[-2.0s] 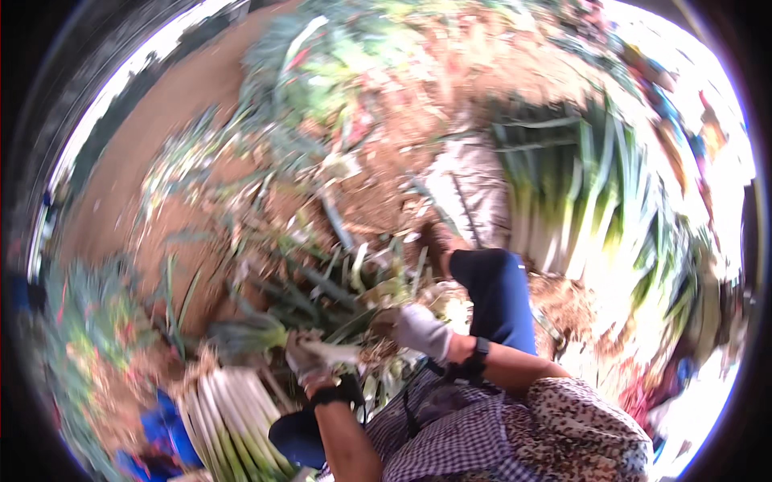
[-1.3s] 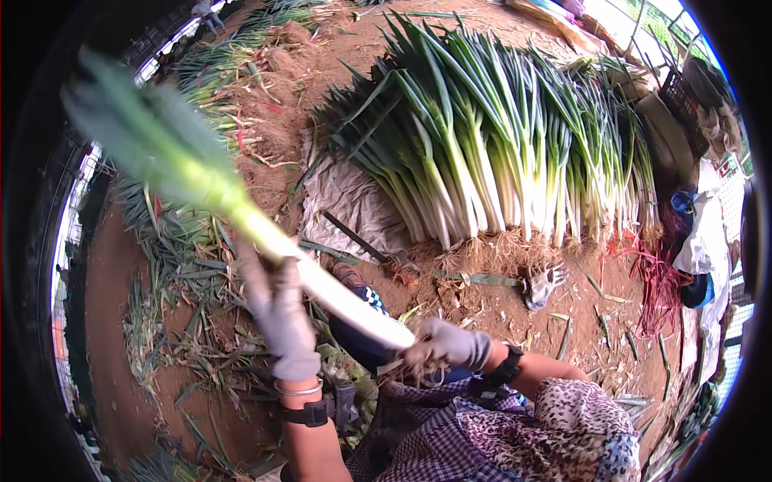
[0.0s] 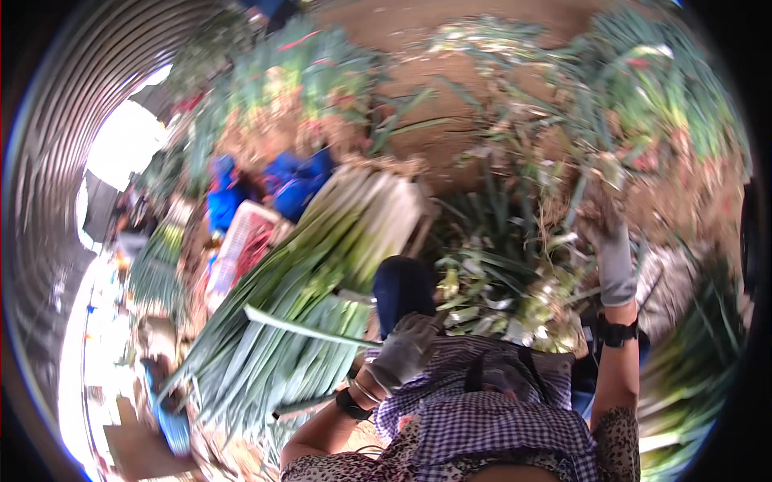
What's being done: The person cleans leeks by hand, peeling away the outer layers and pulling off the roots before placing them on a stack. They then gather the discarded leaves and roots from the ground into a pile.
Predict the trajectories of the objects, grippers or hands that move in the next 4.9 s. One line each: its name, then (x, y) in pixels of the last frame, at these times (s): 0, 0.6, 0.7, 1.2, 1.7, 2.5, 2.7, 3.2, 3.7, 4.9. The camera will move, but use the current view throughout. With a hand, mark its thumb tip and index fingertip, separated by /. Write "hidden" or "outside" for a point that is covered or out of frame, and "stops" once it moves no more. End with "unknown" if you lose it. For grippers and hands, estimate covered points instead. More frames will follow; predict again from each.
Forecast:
heap of leek leaves and peelings: (507, 280) (507, 280) (507, 280) (507, 280) (507, 280) (507, 280) (507, 280) (507, 280) (507, 280) (500, 262)
long green leek leaf: (309, 330) (182, 366) (179, 370) hidden hidden hidden hidden hidden hidden hidden
left hand: (437, 346)/(445, 308) (253, 339)/(249, 339) (235, 340)/(231, 340) (210, 360)/(201, 338) (176, 368)/(162, 362) (293, 280)/(283, 269) (293, 286)/(286, 271) (277, 294)/(256, 280) (281, 286)/(265, 261) (458, 281)/(467, 286)
right hand: (582, 218)/(585, 189) (509, 273)/(508, 266) (510, 274)/(509, 267) (543, 274)/(543, 269) (544, 284)/(543, 281) (342, 204)/(344, 210) (311, 215)/(317, 220) (308, 231)/(312, 230) (431, 221)/(424, 221) (549, 304)/(554, 303)

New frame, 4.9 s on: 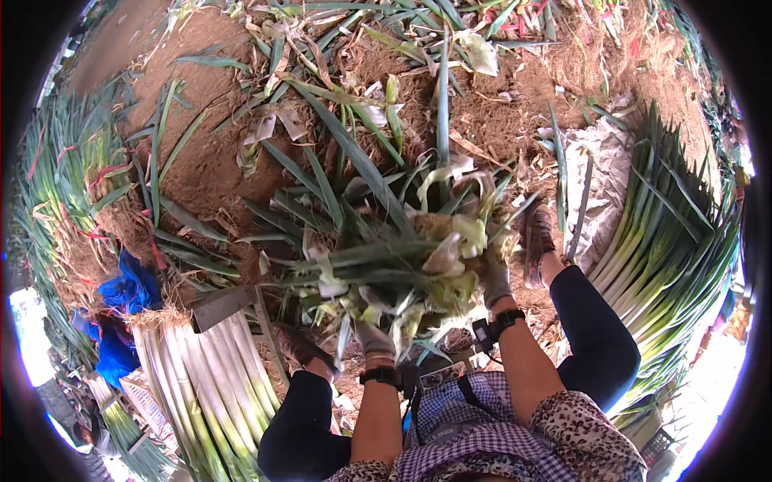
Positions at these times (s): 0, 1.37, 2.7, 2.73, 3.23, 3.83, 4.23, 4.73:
heap of leek leaves and peelings: (392, 259) (411, 208) (367, 198) (372, 195) (382, 196) (347, 215) outside outside
left hand: (358, 307)/(370, 298) (430, 304)/(426, 301) (382, 236)/(367, 229) (383, 233)/(366, 226) (399, 227)/(373, 219) (384, 240)/(375, 230) (128, 23)/(130, 20) (337, 230)/(299, 227)
right hand: (476, 260)/(481, 253) (442, 293)/(439, 289) (406, 211)/(411, 208) (404, 215)/(411, 216) (500, 97)/(504, 95) (374, 219)/(368, 207) outside (427, 214)/(433, 213)

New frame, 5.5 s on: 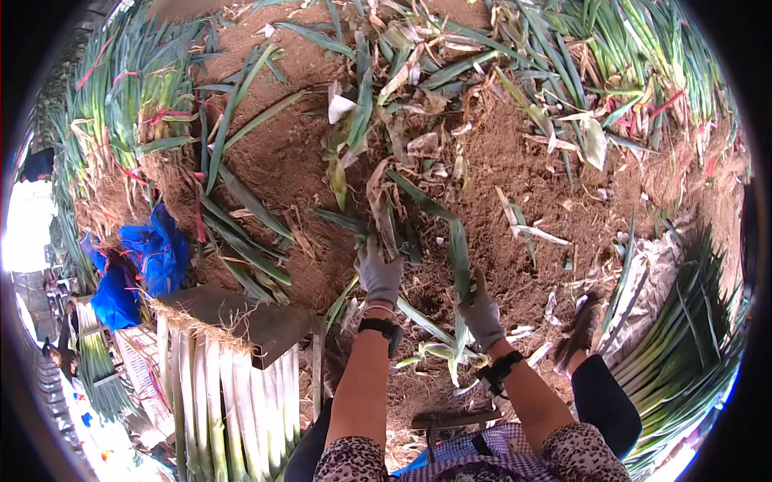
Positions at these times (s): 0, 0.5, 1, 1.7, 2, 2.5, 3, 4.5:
small bunch of leek leaves and dry skins: (425, 259) (440, 284) (444, 75) (427, 62) (427, 62) (427, 62) (427, 62) hidden
left hand: (403, 258)/(372, 236) (433, 297)/(429, 292) (434, 172)/(436, 174) (461, 269)/(460, 261) (499, 331)/(495, 325) (546, 416)/(532, 405) outside (144, 273)/(158, 274)
right hand: (459, 302)/(473, 271) (419, 310)/(420, 306) (569, 259)/(580, 253) (561, 226)/(550, 219) (505, 266)/(507, 268) (558, 355)/(559, 344) (680, 258)/(681, 255) outside

